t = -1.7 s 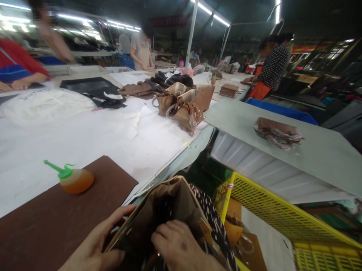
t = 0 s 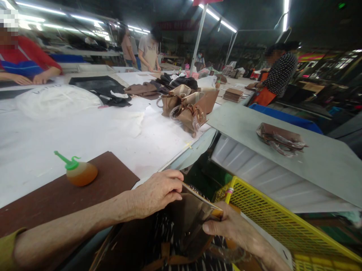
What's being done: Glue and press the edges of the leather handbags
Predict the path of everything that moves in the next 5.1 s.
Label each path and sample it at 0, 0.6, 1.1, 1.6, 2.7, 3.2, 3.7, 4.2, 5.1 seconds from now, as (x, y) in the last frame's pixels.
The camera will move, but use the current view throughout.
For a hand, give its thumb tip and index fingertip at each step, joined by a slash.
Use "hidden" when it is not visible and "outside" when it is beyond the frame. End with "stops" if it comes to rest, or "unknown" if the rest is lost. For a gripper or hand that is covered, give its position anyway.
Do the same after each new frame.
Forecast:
tan leather handbag with brown lining: (173, 233) (174, 224) (176, 222) (175, 222) (173, 223) (173, 224) (169, 223) (170, 223) (172, 222)
left hand: (182, 196)/(178, 200) (181, 189)/(173, 191) (186, 193)/(177, 194) (182, 188)/(176, 189) (177, 185)/(174, 183) (181, 193)/(189, 185) (183, 191)/(188, 185) (168, 193)/(175, 186) (171, 196)/(169, 198)
right hand: (206, 230)/(196, 229) (211, 214)/(195, 201) (215, 207)/(210, 226) (212, 204)/(215, 225) (211, 206)/(216, 224) (207, 204)/(204, 214) (189, 193)/(185, 199) (193, 191)/(192, 199) (192, 184)/(192, 191)

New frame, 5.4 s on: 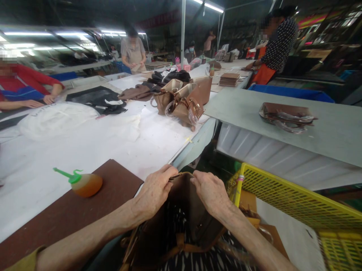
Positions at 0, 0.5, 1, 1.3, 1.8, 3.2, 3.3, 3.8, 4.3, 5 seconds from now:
tan leather handbag with brown lining: (178, 218) (178, 219) (180, 218) (178, 216) (181, 218) (176, 219) (176, 220) (176, 220) (176, 222) (172, 223)
left hand: (167, 185)/(177, 182) (172, 179)/(172, 186) (173, 181)/(172, 187) (172, 183)/(172, 187) (173, 179)/(171, 183) (173, 178)/(177, 183) (173, 178)/(176, 183) (175, 179)/(173, 185) (171, 178)/(172, 178) (163, 190)/(169, 189)
right hand: (195, 179)/(195, 185) (194, 178)/(195, 185) (195, 177)/(196, 184) (192, 174)/(193, 180) (194, 177)/(195, 182) (183, 177)/(186, 184) (182, 177)/(186, 185) (179, 179)/(180, 182) (176, 181)/(176, 185) (173, 180)/(182, 187)

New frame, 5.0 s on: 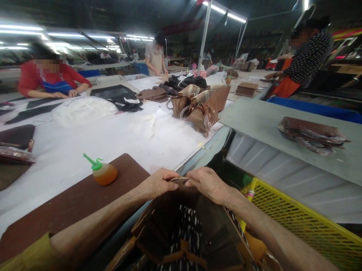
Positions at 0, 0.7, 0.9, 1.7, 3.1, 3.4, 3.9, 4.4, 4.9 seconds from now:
tan leather handbag with brown lining: (184, 224) (182, 229) (185, 227) (204, 205) (204, 224) (203, 226) (201, 226) stops
left hand: (177, 190)/(182, 190) (181, 188)/(182, 189) (177, 194)/(180, 184) (182, 163)/(193, 157) (192, 182)/(192, 189) (193, 184)/(193, 191) (194, 185)/(192, 190) (194, 185)/(192, 190) (193, 185)/(194, 182)
right hand: (188, 182)/(195, 190) (179, 189)/(182, 186) (187, 186)/(186, 189) (220, 172)/(222, 178) (221, 195)/(227, 208) (220, 195)/(223, 206) (216, 193)/(223, 206) (216, 191)/(218, 200) (216, 191)/(219, 200)

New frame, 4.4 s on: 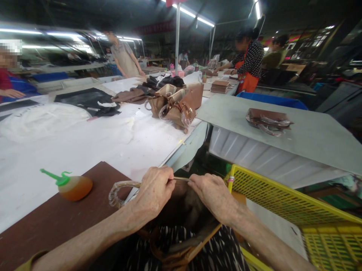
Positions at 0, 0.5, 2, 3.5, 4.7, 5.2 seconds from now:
tan leather handbag with brown lining: (179, 217) (178, 217) (176, 228) (164, 234) (206, 214) (204, 184)
left hand: (171, 181)/(170, 186) (170, 180)/(172, 178) (171, 195)/(175, 195) (156, 201)/(156, 208) (155, 173)/(163, 165) unknown
right hand: (192, 182)/(195, 190) (192, 182)/(195, 190) (180, 193)/(185, 206) (162, 201)/(166, 215) (213, 181)/(204, 179) (230, 173)/(223, 162)

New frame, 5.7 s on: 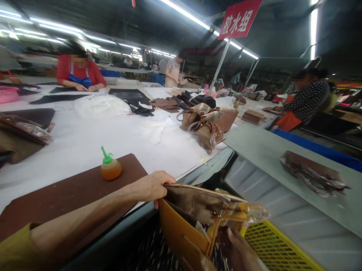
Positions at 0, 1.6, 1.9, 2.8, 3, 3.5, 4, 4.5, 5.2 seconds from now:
tan leather handbag with brown lining: (195, 222) (177, 229) (210, 236) (203, 234) (204, 232) (200, 233) (197, 229) (197, 229) (199, 227)
left hand: (162, 197)/(176, 199) (145, 203)/(162, 199) (177, 190)/(189, 184) (196, 222)/(202, 223) (195, 223)/(211, 224) (203, 228)/(208, 241) (201, 217)/(196, 227) (195, 208)/(194, 215) (186, 199)/(186, 201)
right hand: (232, 226)/(221, 219) (199, 217)/(197, 226) (227, 229)/(230, 245) (216, 224)/(212, 222) (214, 225)/(212, 223) (212, 228)/(207, 219) (211, 219)/(207, 221) (216, 216)/(210, 220) (217, 214)/(210, 217)

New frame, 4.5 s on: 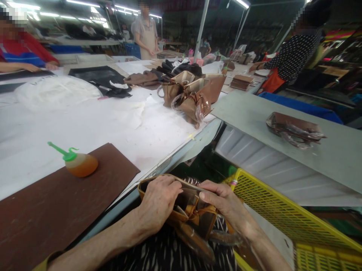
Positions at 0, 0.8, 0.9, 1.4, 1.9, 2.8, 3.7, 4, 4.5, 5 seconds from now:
tan leather handbag with brown lining: (182, 209) (184, 207) (184, 207) (185, 207) (181, 201) (179, 200) (174, 200) (175, 198) stops
left hand: (180, 189)/(180, 194) (171, 181)/(170, 183) (171, 180)/(169, 182) (169, 178)/(172, 177) (172, 179)/(174, 185) (172, 182)/(172, 188) stops
right hand: (201, 193)/(196, 198) (202, 192)/(196, 195) (202, 192)/(196, 195) (204, 192)/(198, 199) (205, 188)/(199, 188) (197, 183)/(196, 191) (178, 180)/(180, 190) (186, 180)/(190, 187) (206, 184)/(203, 181) (205, 181)/(204, 188)

